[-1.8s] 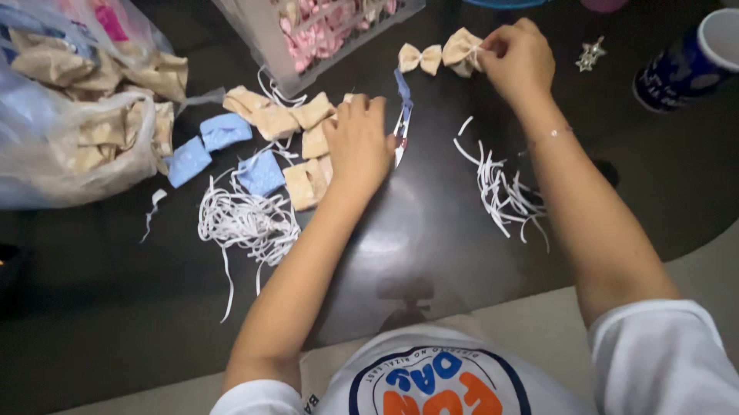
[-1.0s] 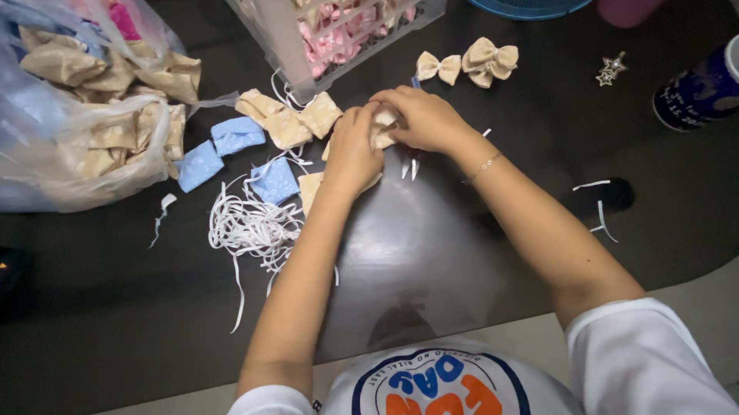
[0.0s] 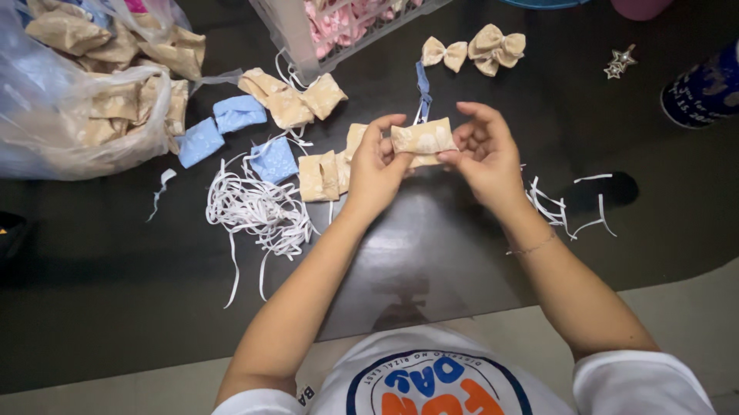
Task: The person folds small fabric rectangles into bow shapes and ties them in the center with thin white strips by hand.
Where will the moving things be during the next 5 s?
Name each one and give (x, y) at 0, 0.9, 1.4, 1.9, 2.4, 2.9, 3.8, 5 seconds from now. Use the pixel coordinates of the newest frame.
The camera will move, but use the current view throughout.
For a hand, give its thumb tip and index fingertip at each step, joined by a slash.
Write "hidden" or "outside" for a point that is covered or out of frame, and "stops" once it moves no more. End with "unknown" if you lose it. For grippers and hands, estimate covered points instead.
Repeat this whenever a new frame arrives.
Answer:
beige floral fabric piece: (423, 141) (444, 143) (451, 152) (433, 151) (429, 141) (421, 143) (429, 175) (430, 188)
left hand: (410, 153)/(400, 122) (442, 172)/(424, 144) (434, 166)/(432, 174) (421, 164)/(416, 150) (413, 155)/(400, 128) (400, 149)/(397, 145) (414, 189)/(409, 176) (412, 197)/(407, 193)
right hand: (442, 156)/(458, 109) (467, 135)/(469, 123) (473, 138)/(474, 117) (451, 147)/(447, 140) (444, 153)/(446, 145) (444, 149)/(442, 149) (444, 180)/(449, 167) (444, 197)/(447, 186)

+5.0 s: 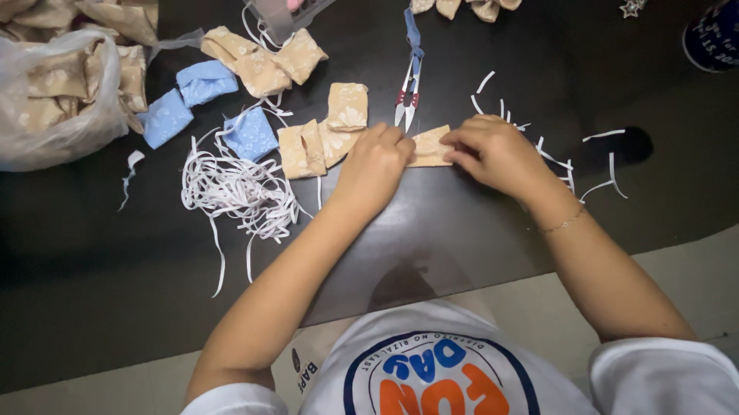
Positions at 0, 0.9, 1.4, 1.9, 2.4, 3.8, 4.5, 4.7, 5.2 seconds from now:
left hand: (410, 158)/(405, 154) (416, 159)/(411, 156) (417, 161)/(411, 154) (418, 159)/(413, 152) (420, 161)/(417, 152) (421, 161)/(412, 154) (422, 165)/(417, 161) (424, 165)/(421, 150) (426, 161)/(423, 151)
right hand: (446, 157)/(449, 144) (427, 146)/(423, 131) (438, 162)/(441, 154) (445, 156)/(449, 147) (427, 146)/(425, 133) (430, 157)/(431, 129) (454, 153)/(457, 118) (438, 174)/(439, 146) (482, 113)/(490, 96)

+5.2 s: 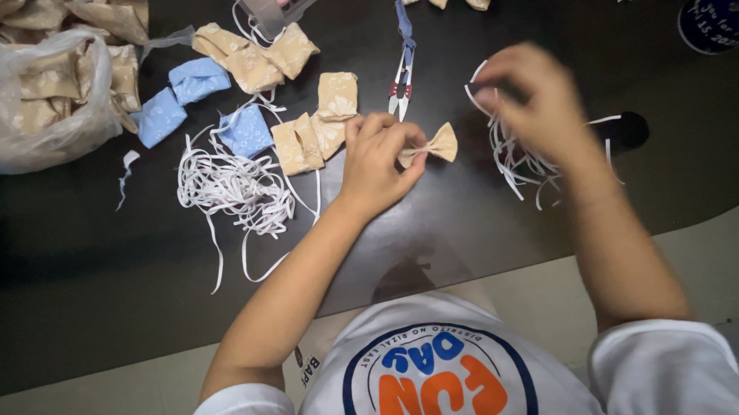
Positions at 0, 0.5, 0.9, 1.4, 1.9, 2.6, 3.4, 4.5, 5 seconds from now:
beige floral fabric piece: (432, 146) (431, 143) (428, 141) (427, 141) (438, 140) (441, 148) (449, 126) (421, 123) (417, 122)
thin white strip: hidden (504, 113) (499, 111) (531, 86) (459, 138) (438, 139) (431, 148) (427, 129) (430, 132)
left hand: (423, 154)/(419, 143) (423, 152)/(420, 139) (419, 150)/(416, 137) (420, 150)/(415, 137) (428, 149)/(426, 134) (423, 155)/(421, 152) (431, 143)/(437, 125) (409, 130)/(415, 128) (405, 130)/(407, 129)
right hand: (478, 103)/(486, 85) (513, 120)/(514, 106) (507, 117)/(510, 101) (550, 72)/(555, 65) (465, 138)/(460, 133) (453, 136)/(446, 108) (452, 74)/(462, 38) (454, 137)/(438, 127) (455, 140)/(443, 130)

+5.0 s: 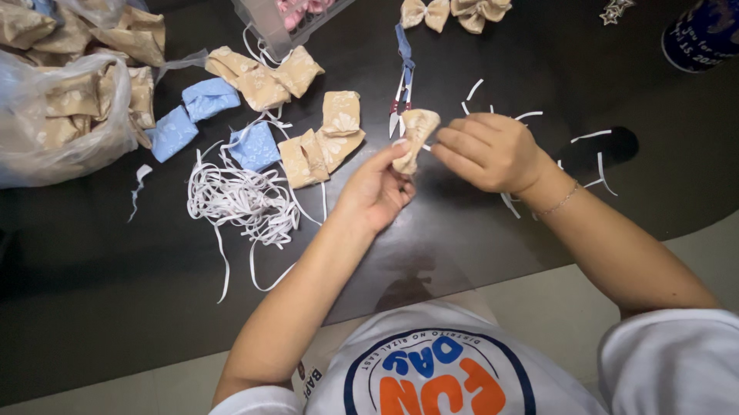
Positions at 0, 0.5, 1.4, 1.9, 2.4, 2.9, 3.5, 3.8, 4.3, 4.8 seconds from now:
beige floral fabric piece: (413, 139) (411, 175) (416, 174) (429, 185) (431, 187) (433, 174) (414, 156) (428, 166) (422, 169) (427, 151)
thin white strip: (425, 148) (415, 157) (418, 168) (419, 172) (422, 175) (422, 172) (413, 148) (422, 159) (417, 163) (415, 155)
left hand: (402, 147)/(404, 146) (413, 153)/(413, 155) (411, 158)/(410, 158) (413, 158)/(405, 153) (422, 179)/(398, 163) (419, 178)/(406, 164) (389, 143)/(374, 145) (411, 161)/(408, 149) (404, 166)/(402, 161) (412, 152)/(413, 151)
right hand: (448, 153)/(436, 144) (423, 161)/(429, 152) (419, 165)/(425, 155) (430, 167)/(428, 162) (432, 170)/(430, 164) (426, 170)/(429, 159) (445, 151)/(440, 148) (435, 160)/(436, 153) (430, 168)/(434, 159) (425, 174)/(424, 168)

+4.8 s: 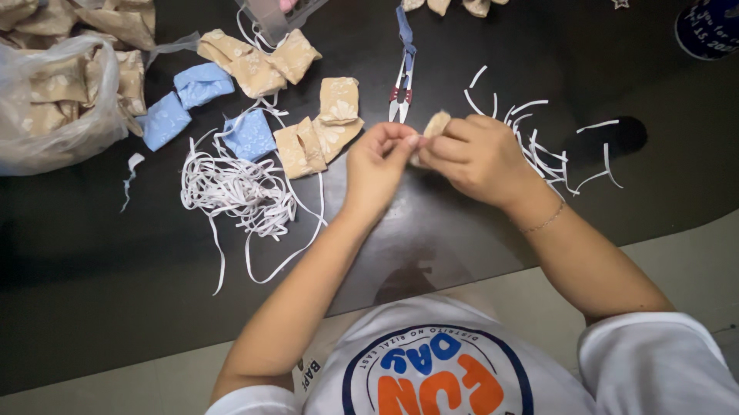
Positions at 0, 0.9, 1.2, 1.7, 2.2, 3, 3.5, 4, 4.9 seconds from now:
beige floral fabric piece: (431, 136) (443, 186) (440, 185) (422, 167) (427, 174) (423, 146) (427, 137) (419, 136) (425, 144)
thin white strip: (418, 139) (437, 179) (434, 174) (428, 159) (433, 157) (419, 138) (425, 141) (418, 136) (426, 146)
left hand: (415, 136)/(416, 135) (428, 172)/(423, 147) (431, 177)/(415, 150) (422, 158)/(411, 145) (426, 153)/(411, 144) (433, 170)/(426, 111) (411, 149)/(400, 114) (420, 145)/(407, 156) (410, 151)/(411, 145)
right hand: (428, 161)/(427, 154) (444, 168)/(442, 163) (444, 170)/(440, 164) (437, 161)/(442, 152) (436, 157)/(442, 149) (436, 142)/(446, 132) (447, 126)/(451, 122) (430, 129)/(443, 114) (436, 167)/(446, 149)

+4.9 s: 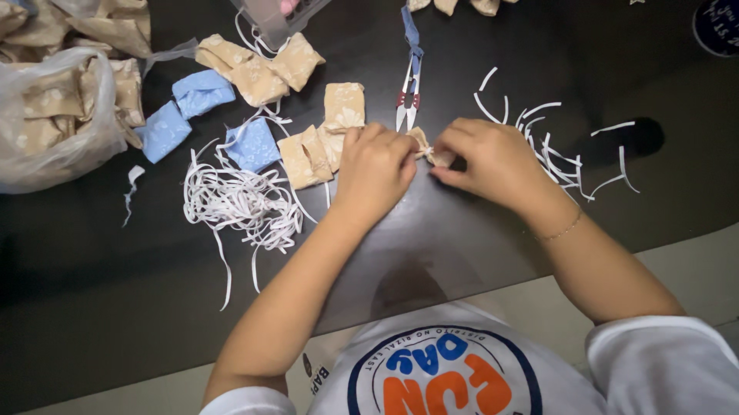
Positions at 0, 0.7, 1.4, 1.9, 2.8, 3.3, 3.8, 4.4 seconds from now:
beige floral fabric piece: (426, 150) (427, 147) (427, 147) (426, 146) (427, 135) (426, 136) stops
left hand: (412, 157)/(412, 151) (414, 157)/(406, 161) (424, 159)/(418, 148) (411, 158)/(405, 148) (426, 155)/(429, 145) (418, 161)/(417, 153) (419, 150)/(408, 148) (417, 154)/(411, 139)
right hand: (438, 172)/(448, 154) (441, 161)/(444, 153) (432, 155)/(429, 139) (442, 146)/(443, 134) (438, 151)/(439, 142) (439, 143)/(438, 139) (435, 144)/(438, 134) (436, 149)/(432, 130)

